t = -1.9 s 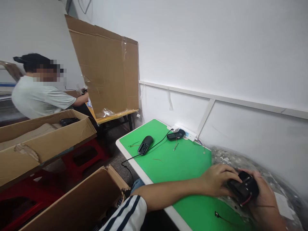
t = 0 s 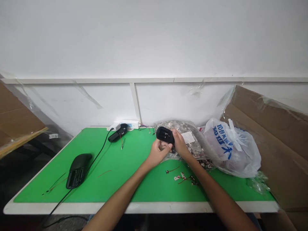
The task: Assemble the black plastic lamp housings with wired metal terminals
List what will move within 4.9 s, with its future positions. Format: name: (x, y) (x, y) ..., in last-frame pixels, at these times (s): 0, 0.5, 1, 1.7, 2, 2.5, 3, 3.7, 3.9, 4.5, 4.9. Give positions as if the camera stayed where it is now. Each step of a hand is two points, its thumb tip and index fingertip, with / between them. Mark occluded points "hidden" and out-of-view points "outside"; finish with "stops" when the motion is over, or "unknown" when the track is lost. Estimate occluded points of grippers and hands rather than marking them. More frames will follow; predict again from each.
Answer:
black plastic lamp housing: (166, 135) (170, 147) (162, 139) (150, 132) (151, 130) (150, 130) (152, 130) (156, 137) stops
metal terminal with red wire: hidden hidden hidden hidden hidden hidden (168, 172) (169, 131) (168, 132) stops
left hand: (172, 144)/(169, 142) (179, 153)/(169, 139) (171, 143)/(164, 133) (148, 127)/(155, 128) (149, 125)/(156, 125) (147, 125)/(155, 125) (149, 127)/(155, 125) (153, 139)/(163, 132) (155, 139)/(162, 132) (161, 134)/(157, 131) (162, 137)/(158, 132)
right hand: (174, 129)/(168, 135) (172, 131)/(167, 142) unknown

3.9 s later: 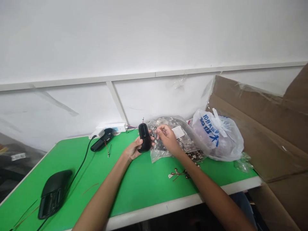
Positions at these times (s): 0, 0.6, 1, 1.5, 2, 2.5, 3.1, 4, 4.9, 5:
black plastic lamp housing: (144, 137) (143, 136) (145, 137) (155, 138) (153, 137) (150, 136) stops
metal terminal with red wire: (156, 130) (156, 131) (155, 132) (162, 127) (167, 122) (156, 132) (155, 134) (152, 136) stops
left hand: (143, 141)/(151, 132) (149, 134)/(145, 131) (151, 136)/(147, 132) (158, 141)/(155, 132) (158, 140)/(154, 133) (148, 134)/(153, 129) (151, 135)/(152, 133) (152, 138)/(149, 128) (145, 137)/(152, 131) (143, 136)/(152, 130)
right hand: (157, 129)/(158, 131) (157, 131)/(157, 127) (156, 134)/(156, 131) (164, 127)/(164, 123) (167, 125)/(168, 116) (156, 133)/(156, 128) (155, 134)/(154, 132) (153, 137)/(153, 135) stops

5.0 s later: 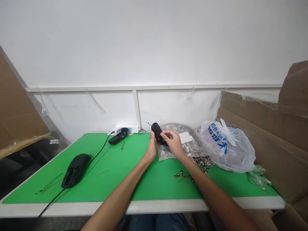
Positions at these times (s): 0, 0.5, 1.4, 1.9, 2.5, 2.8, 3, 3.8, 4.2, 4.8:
left hand: (154, 131)/(162, 130) (151, 131)/(157, 129) (154, 133)/(158, 129) (153, 133)/(158, 130) (144, 131)/(154, 131) stops
right hand: (161, 134)/(161, 134) (161, 133)/(161, 134) (161, 132)/(161, 135) (161, 133)/(161, 136) (158, 135)/(157, 135) (159, 135)/(158, 136) (159, 135)/(158, 136) (159, 136)/(158, 137) stops

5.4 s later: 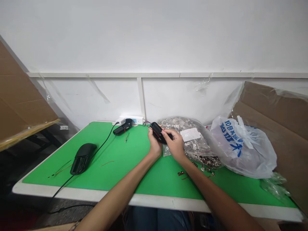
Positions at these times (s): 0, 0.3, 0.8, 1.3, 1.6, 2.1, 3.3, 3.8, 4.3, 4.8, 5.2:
black plastic lamp housing: (160, 133) (160, 135) (158, 135) (159, 135) (158, 136) (159, 132) (164, 132) (165, 132) (177, 141) (197, 129) (195, 126)
metal terminal with red wire: (162, 132) (161, 133) (161, 134) (161, 134) (160, 136) hidden (172, 134) (162, 121) (175, 119) (191, 116) (185, 93)
right hand: (163, 132)/(162, 132) (162, 132)/(162, 133) (162, 133)/(161, 134) (161, 134)/(161, 134) (161, 135)/(161, 136) (164, 134)/(166, 128) (166, 137)/(165, 141) (174, 132)/(170, 125) (191, 135)/(174, 128) (215, 124)/(203, 124) (243, 94)/(200, 112)

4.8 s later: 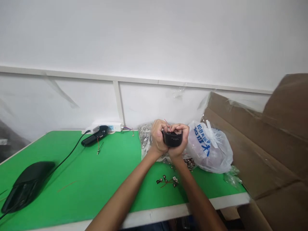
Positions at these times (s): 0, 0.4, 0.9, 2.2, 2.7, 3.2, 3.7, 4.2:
black plastic lamp housing: (172, 138) (162, 141) (142, 129) (152, 128) (156, 129) (145, 126) (128, 105) (131, 95)
metal terminal with red wire: (167, 125) (152, 108) (136, 100) (145, 100) (150, 101) (143, 97) hidden hidden
left hand: (159, 133)/(167, 135) (127, 141)/(158, 128) (94, 122)/(141, 121) (103, 109)/(150, 120) (111, 106)/(153, 121) (80, 98)/(137, 114) (105, 73)/(134, 97) (98, 71)/(136, 83)
right hand: (187, 132)/(178, 132) (199, 112)/(168, 126) (167, 106)/(147, 119) (175, 107)/(155, 119) (180, 106)/(158, 121) (164, 102)/(151, 114) (131, 114)/(132, 118) (138, 107)/(139, 114)

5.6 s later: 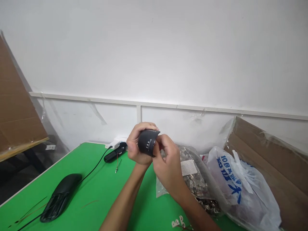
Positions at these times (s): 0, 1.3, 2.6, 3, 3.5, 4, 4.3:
black plastic lamp housing: (148, 141) (149, 139) (174, 129) (188, 129) (165, 137) (180, 148) (181, 142)
metal terminal with red wire: hidden hidden (176, 116) (172, 131) (166, 157) (177, 171) (172, 154)
left hand: (126, 142)/(154, 132) (115, 144)/(153, 130) (154, 120)/(170, 119) (185, 138)/(178, 121) (177, 140)/(173, 128) (187, 152)/(189, 134) (183, 152)/(181, 118)
right hand: (156, 141)/(153, 149) (156, 140)/(154, 146) (178, 131)/(183, 121) (196, 121)/(196, 119) (222, 132)/(200, 115) (189, 122)/(171, 128) (194, 127)/(171, 128)

